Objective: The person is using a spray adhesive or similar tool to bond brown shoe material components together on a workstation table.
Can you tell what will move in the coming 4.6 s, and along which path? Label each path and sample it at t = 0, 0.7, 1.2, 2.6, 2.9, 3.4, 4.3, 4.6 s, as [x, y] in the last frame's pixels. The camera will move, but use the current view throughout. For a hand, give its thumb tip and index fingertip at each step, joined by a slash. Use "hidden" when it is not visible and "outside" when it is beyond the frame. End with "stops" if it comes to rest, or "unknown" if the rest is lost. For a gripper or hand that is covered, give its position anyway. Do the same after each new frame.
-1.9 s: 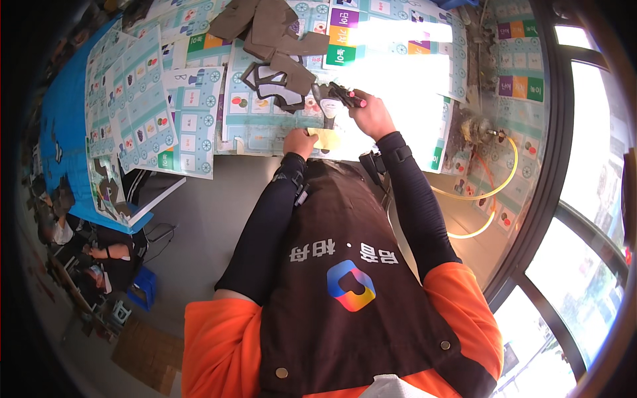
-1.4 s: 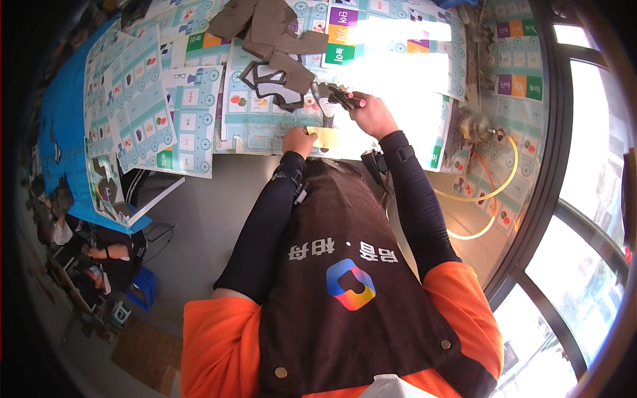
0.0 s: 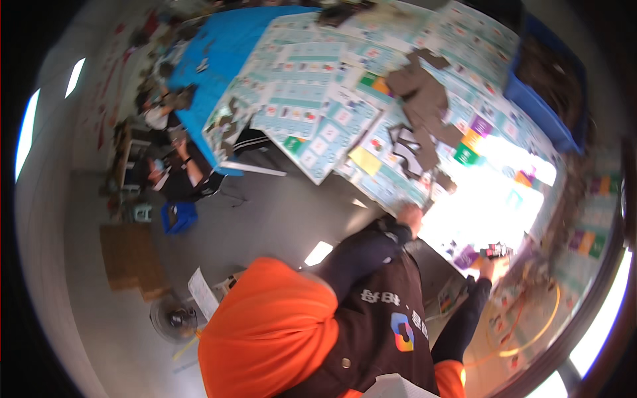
brown fan-shaped piece with white patch: [439, 186] [424, 191] [330, 76] hidden hidden hidden hidden hidden
curved white pieces with brown edges: [406, 151] [406, 151] [406, 151] [406, 151] [406, 151] [406, 151] [402, 143] [389, 74]
left hand: [420, 218]/[416, 215] [413, 221]/[408, 222] [299, 68]/[301, 73] [390, 143]/[382, 134] [393, 139]/[384, 129] [397, 137]/[385, 124] [395, 133]/[396, 127] [389, 69]/[386, 58]
right hand: [489, 258]/[508, 254] [496, 289]/[503, 288] [454, 288]/[462, 287] [490, 292]/[495, 289] [493, 276]/[498, 272] [498, 258]/[503, 253] [498, 279]/[502, 276] [496, 286]/[501, 283]

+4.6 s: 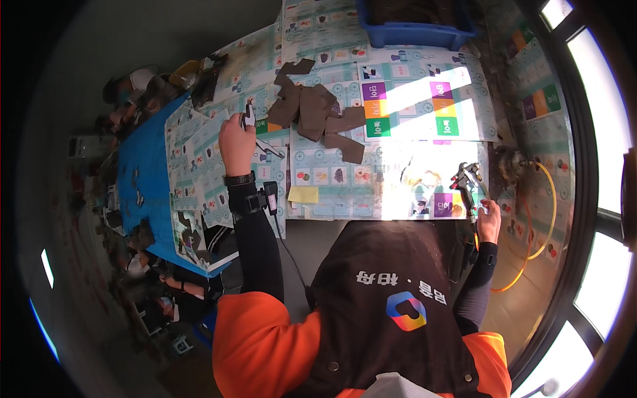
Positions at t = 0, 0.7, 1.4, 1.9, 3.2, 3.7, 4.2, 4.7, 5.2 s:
stack of brown fan-shaped pieces: hidden hidden hidden [416, 9] [370, 20] [241, 157] [276, 157] stops
left hand: [252, 125]/[244, 116] [342, 134]/[334, 136] [350, 3]/outside [425, 7]/[419, 10] [353, 2]/[365, 4] [223, 155]/[232, 146] [270, 174]/[269, 157] [271, 161]/[263, 159] [293, 182]/[292, 173]
right hand: [482, 208]/[484, 202] [489, 223]/[492, 217] [500, 234]/[503, 229] [494, 256]/[496, 253] [494, 223]/[496, 218] [493, 226]/[494, 223] [472, 239]/[474, 233] [448, 248]/[450, 241] [463, 221]/[466, 213]

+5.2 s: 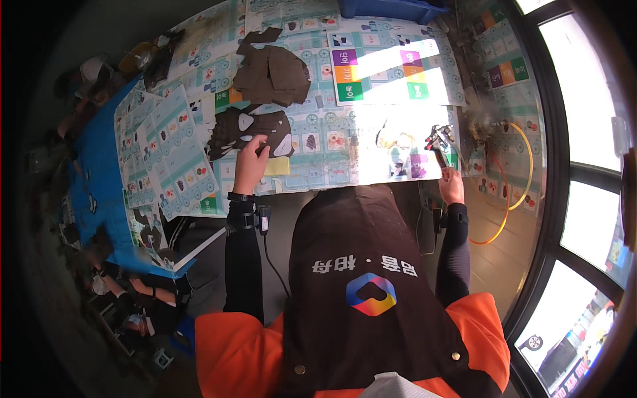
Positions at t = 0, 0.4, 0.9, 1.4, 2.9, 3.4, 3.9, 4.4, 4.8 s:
spray gun with hose: [439, 141] [439, 141] [442, 137] [433, 142] [378, 153] [379, 150] [377, 155] [381, 148] [384, 140]
yellow card: [278, 166] [278, 166] [279, 165] [326, 171] [355, 169] stops
brown fan-shaped piece with white patch: [276, 136] [353, 141] stops
left hand: [270, 147]/[268, 138] [338, 130]/[336, 118] [273, 166]/[257, 169] [316, 169]/[316, 170] [348, 167]/[342, 172] stops
right hand: [444, 178]/[445, 171] [442, 158]/[451, 141] [439, 148]/[446, 133] [435, 158]/[432, 147] [388, 160]/[385, 157] [388, 158]/[386, 156] [386, 160]/[383, 158] [388, 155]/[384, 151] [388, 150]/[385, 146]

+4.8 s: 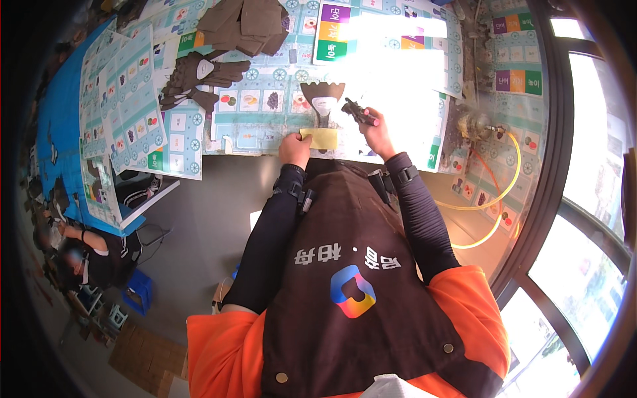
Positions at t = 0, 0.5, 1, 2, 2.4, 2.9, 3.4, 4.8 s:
spray gun with hose: [358, 112] [364, 108] [362, 113] [336, 98] [333, 98] [342, 109] [345, 109] [435, 127]
yellow card: [318, 138] [319, 139] [319, 139] [318, 139] [319, 139] [318, 139] [319, 138] [246, 120]
left hand: [310, 135]/[302, 142] [310, 135]/[302, 142] [310, 135]/[302, 142] [310, 136]/[302, 141] [310, 136]/[302, 141] [311, 135]/[302, 141] [310, 136]/[302, 141] [327, 142]/[311, 139]
right hand: [361, 125]/[358, 119] [365, 120]/[365, 110] [366, 124]/[364, 120] [345, 108]/[346, 100] [344, 107]/[344, 100] [352, 110]/[351, 108] [356, 113]/[352, 109] [435, 139]/[448, 125]

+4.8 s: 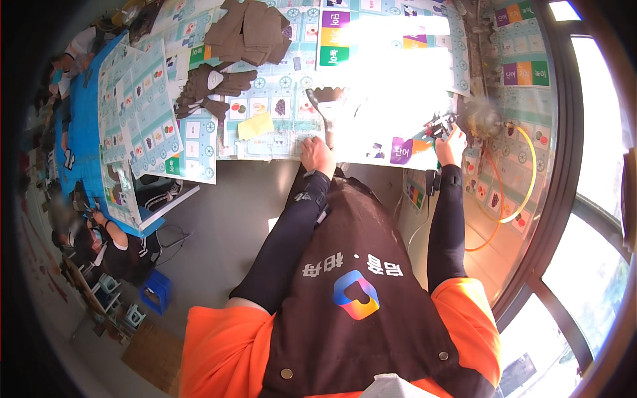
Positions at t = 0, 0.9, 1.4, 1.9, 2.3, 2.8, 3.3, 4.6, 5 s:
brown fan-shaped piece with white patch: [326, 107] [298, 150] [94, 126] [90, 136] [90, 136] [91, 133] [74, 115] [78, 129] [78, 129]
left hand: [334, 146]/[318, 143] [254, 146]/[260, 145] [99, 161]/[102, 160] [132, 194]/[136, 194] [99, 143]/[101, 151] [100, 126]/[99, 130] [66, 130]/[66, 131] [121, 143]/[130, 142] [203, 149]/[208, 147]
right hand: [443, 139]/[455, 124] [435, 191]/[439, 184] [352, 194]/[359, 185] [344, 140]/[345, 128] [250, 141]/[247, 131] [202, 164]/[201, 153] [184, 150]/[186, 140] [259, 146]/[258, 135] [379, 197]/[382, 190]

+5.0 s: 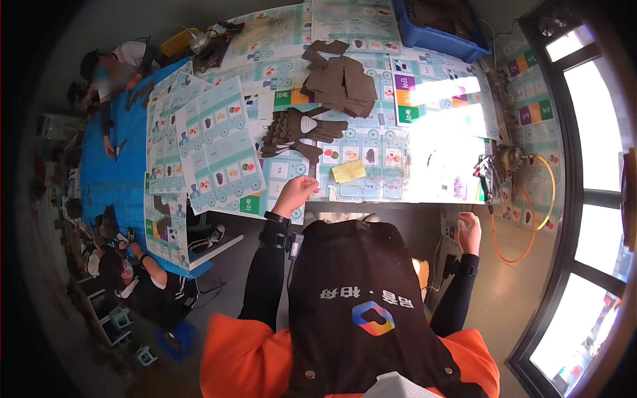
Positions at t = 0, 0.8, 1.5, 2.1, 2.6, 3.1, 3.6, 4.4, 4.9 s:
spray gun with hose: [485, 171] [485, 171] [486, 165] [492, 163] [462, 166] [445, 172] [435, 177] stops
yellow card: [348, 171] [348, 171] [348, 171] [352, 169] [411, 190] stops
brown fan-shaped piece with white patch: hidden [301, 128] [416, 170] [409, 159] stops
left hand: [318, 184]/[318, 184] [300, 131]/[290, 130] [415, 154]/[412, 151] [351, 171]/[340, 171] [407, 187]/[405, 187] [407, 187]/[403, 190] stops
right hand: [463, 221]/[464, 215] [485, 207]/[484, 202] [483, 181]/[491, 165] [489, 171]/[492, 163] [460, 179]/[460, 167] [447, 181]/[446, 174] [439, 186]/[436, 183] stops

